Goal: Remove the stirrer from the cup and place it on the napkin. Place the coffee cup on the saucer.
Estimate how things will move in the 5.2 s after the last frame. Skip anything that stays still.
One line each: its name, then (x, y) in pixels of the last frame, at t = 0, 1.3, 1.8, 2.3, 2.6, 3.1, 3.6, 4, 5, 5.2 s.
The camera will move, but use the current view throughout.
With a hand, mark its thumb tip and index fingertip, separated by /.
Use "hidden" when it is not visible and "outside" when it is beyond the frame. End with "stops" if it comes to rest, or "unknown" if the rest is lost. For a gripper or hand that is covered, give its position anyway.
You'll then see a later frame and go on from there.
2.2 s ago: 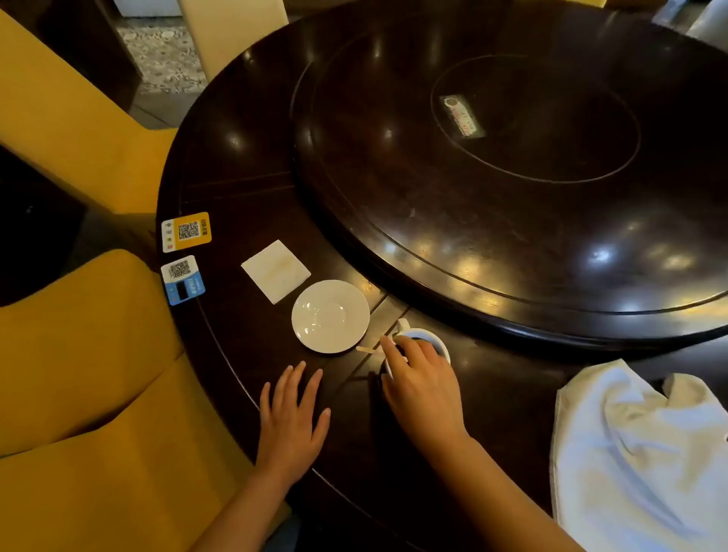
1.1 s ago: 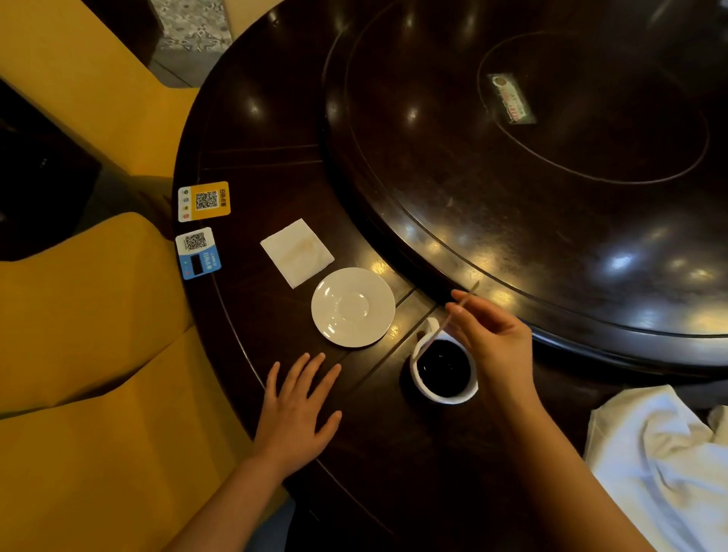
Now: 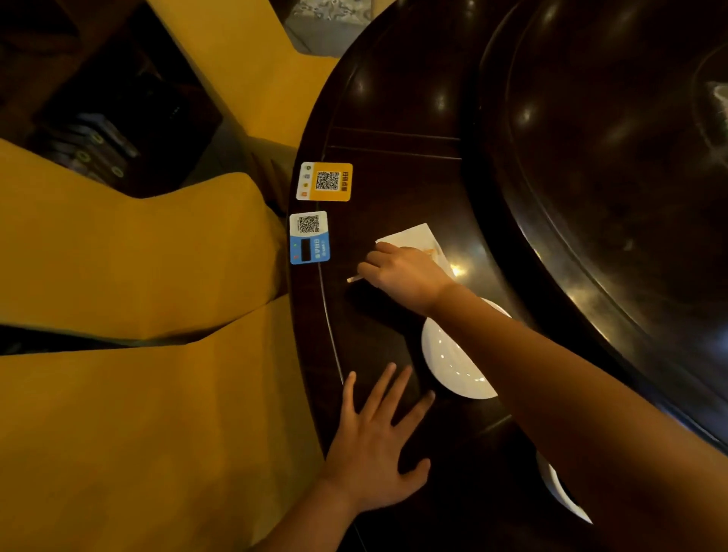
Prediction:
wooden stirrer: (356, 278) (398, 267) stops
white coffee cup: (562, 484) (562, 484) (562, 484) (584, 459) (574, 449) (540, 388) (481, 331) (476, 334) (482, 349) (491, 359)
left hand: (429, 457)/(425, 387) (431, 458)/(426, 389) (475, 489)/(446, 419) (478, 483)/(446, 416) (474, 486)/(446, 416) (475, 488)/(443, 416) (474, 488)/(440, 417) (475, 489)/(440, 418) (479, 489)/(447, 417) (493, 499)/(468, 430)
right hand: (373, 280)/(362, 263) (412, 331)/(422, 308) (539, 481)/(633, 427) (541, 472)/(618, 415) (534, 477)/(593, 402) (503, 419)/(549, 336) (452, 357)/(487, 288) (447, 362)/(483, 290) (463, 370)/(502, 312) (555, 444)/(577, 408)

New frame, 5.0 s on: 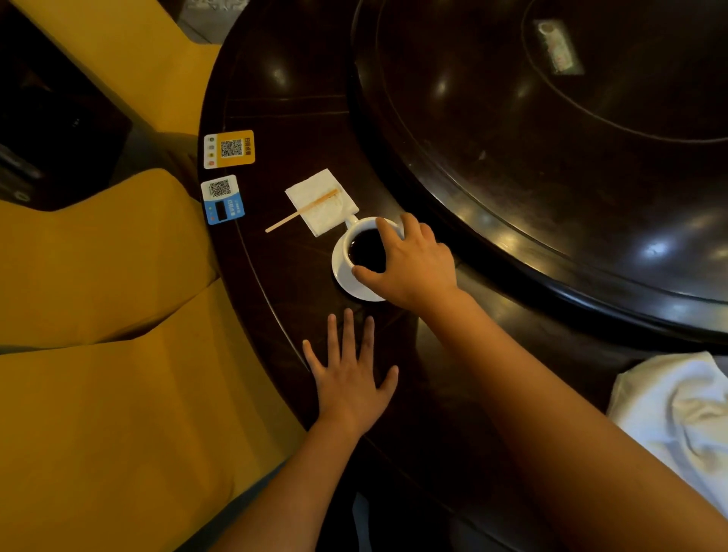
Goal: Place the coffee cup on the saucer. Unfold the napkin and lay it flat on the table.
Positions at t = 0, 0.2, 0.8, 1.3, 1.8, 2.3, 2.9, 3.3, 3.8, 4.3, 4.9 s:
white cloth napkin: (677, 415) (677, 415) (677, 415) (647, 422) (673, 423) (601, 379) (638, 272) outside (574, 288) (555, 332) (541, 374)
left hand: (394, 361)/(364, 318) (401, 362)/(378, 320) (603, 548)/(621, 489) (565, 465)/(556, 463) (604, 409)/(590, 412) outside outside outside (449, 353)/(463, 346) (428, 437)/(427, 408) (411, 509)/(418, 465)
right hand: (354, 265)/(379, 216) (420, 292)/(437, 268) (639, 528)/(640, 488) (584, 499)/(578, 458) (662, 448)/(623, 428) outside outside unknown

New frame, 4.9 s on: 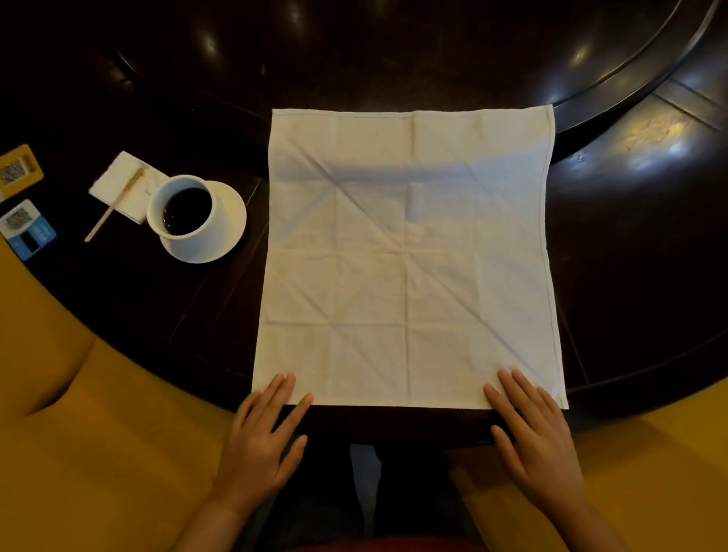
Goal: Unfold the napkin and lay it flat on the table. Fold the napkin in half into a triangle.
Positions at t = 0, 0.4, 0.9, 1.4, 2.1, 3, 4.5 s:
white cloth napkin: (407, 256) (408, 257) (408, 262) (409, 266) (409, 279) (406, 275) (377, 284)
left hand: (307, 419)/(309, 381) (376, 342)/(369, 296) (392, 249)/(386, 212) (334, 236)/(316, 200) (434, 343)/(424, 293) (437, 344)/(428, 292) (312, 215)/(312, 215)
right hand: (495, 411)/(492, 373) (421, 336)/(430, 295) (405, 251)/(409, 217) (493, 234)/(517, 198) (511, 404)/(491, 349) (533, 343)/(519, 334) (363, 223)/(360, 197)

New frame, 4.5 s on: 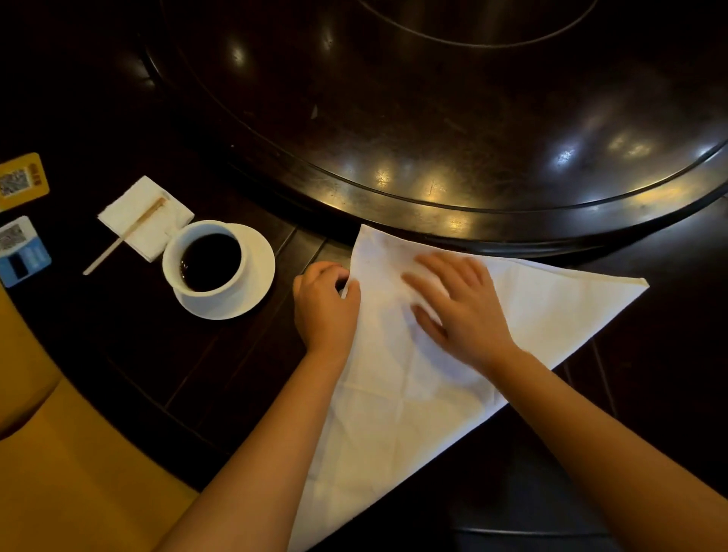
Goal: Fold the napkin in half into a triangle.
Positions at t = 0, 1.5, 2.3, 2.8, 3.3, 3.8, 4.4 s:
white cloth napkin: (415, 370) (461, 397) (479, 392) (439, 383) (468, 389) (459, 436) (470, 437)
left hand: (347, 277)/(346, 276) (437, 395)/(425, 338) (452, 390)/(435, 336) (369, 427)/(359, 373) (425, 403)/(406, 347) (426, 463)/(411, 399) (485, 478)/(470, 408)
right hand: (409, 300)/(408, 269) (495, 337)/(515, 297) (550, 408)/(567, 363) (457, 407)/(466, 356) (427, 355)/(436, 309) (434, 356)/(441, 310) (504, 427)/(502, 373)

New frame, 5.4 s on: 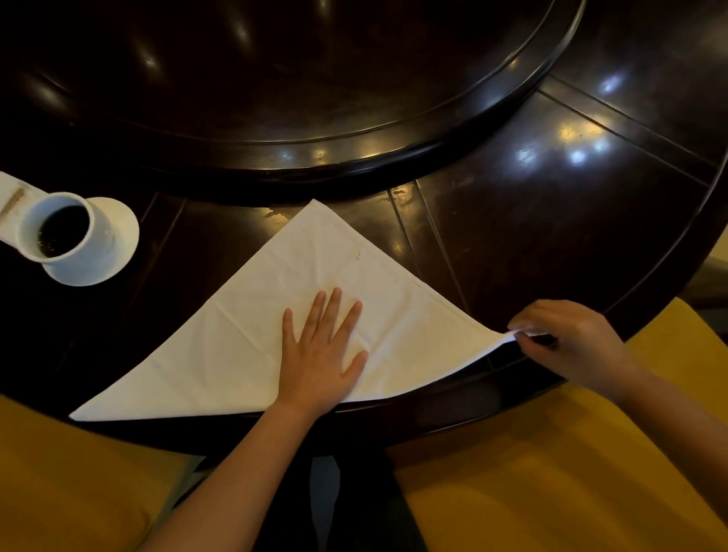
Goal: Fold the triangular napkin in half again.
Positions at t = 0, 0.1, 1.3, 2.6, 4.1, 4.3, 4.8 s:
white cloth napkin: (313, 327) (312, 327) (275, 322) (276, 325) (282, 319) (282, 318) (268, 316)
left hand: (368, 344)/(352, 299) (367, 343)/(351, 300) (354, 341)/(332, 299) (343, 368)/(327, 319) (132, 402)/(103, 386) (108, 404)/(101, 405) (55, 381)/(50, 374)
right hand: (517, 342)/(507, 332) (502, 312)/(500, 301) (316, 223)/(316, 200) (364, 286)/(378, 238) (242, 317)/(252, 268) (243, 316)/(253, 269) (235, 315)/(252, 269)

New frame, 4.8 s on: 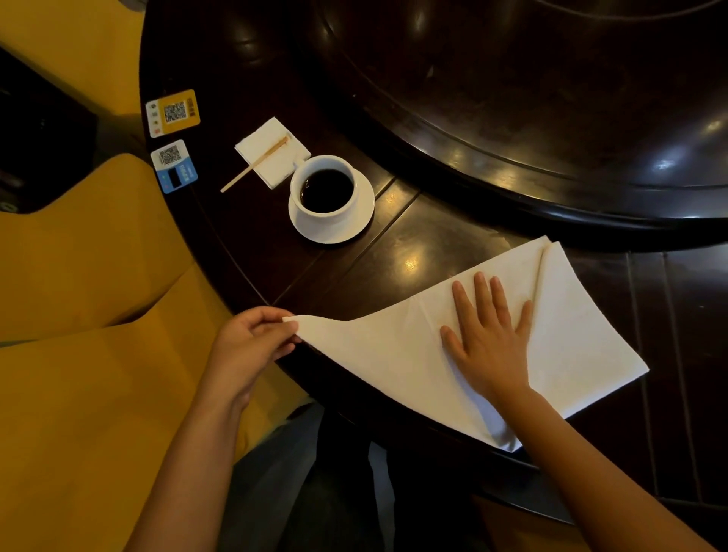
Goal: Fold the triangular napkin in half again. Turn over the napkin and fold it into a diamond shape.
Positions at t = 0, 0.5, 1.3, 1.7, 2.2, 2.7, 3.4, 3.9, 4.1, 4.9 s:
white cloth napkin: (489, 344) (543, 332) (514, 346) (518, 344) (516, 340) (517, 354) (507, 375) (531, 342) (619, 253) (517, 348)
left hand: (294, 324)/(295, 316) (459, 302)/(479, 301) (498, 336)/(496, 288) (491, 344)/(492, 297) (496, 466)/(534, 430) (480, 311)/(460, 265) (479, 301)/(472, 292) (496, 278)/(496, 277) (552, 216)/(554, 214) (500, 321)/(498, 275)
right hand: (441, 324)/(462, 283) (482, 320)/(481, 327) (521, 262)/(529, 232) (516, 277)/(522, 238) (516, 276)/(522, 237) (511, 289)/(524, 250) (570, 332)/(580, 327) (597, 309)/(600, 309) (703, 270)/(713, 263) (535, 327)/(559, 295)

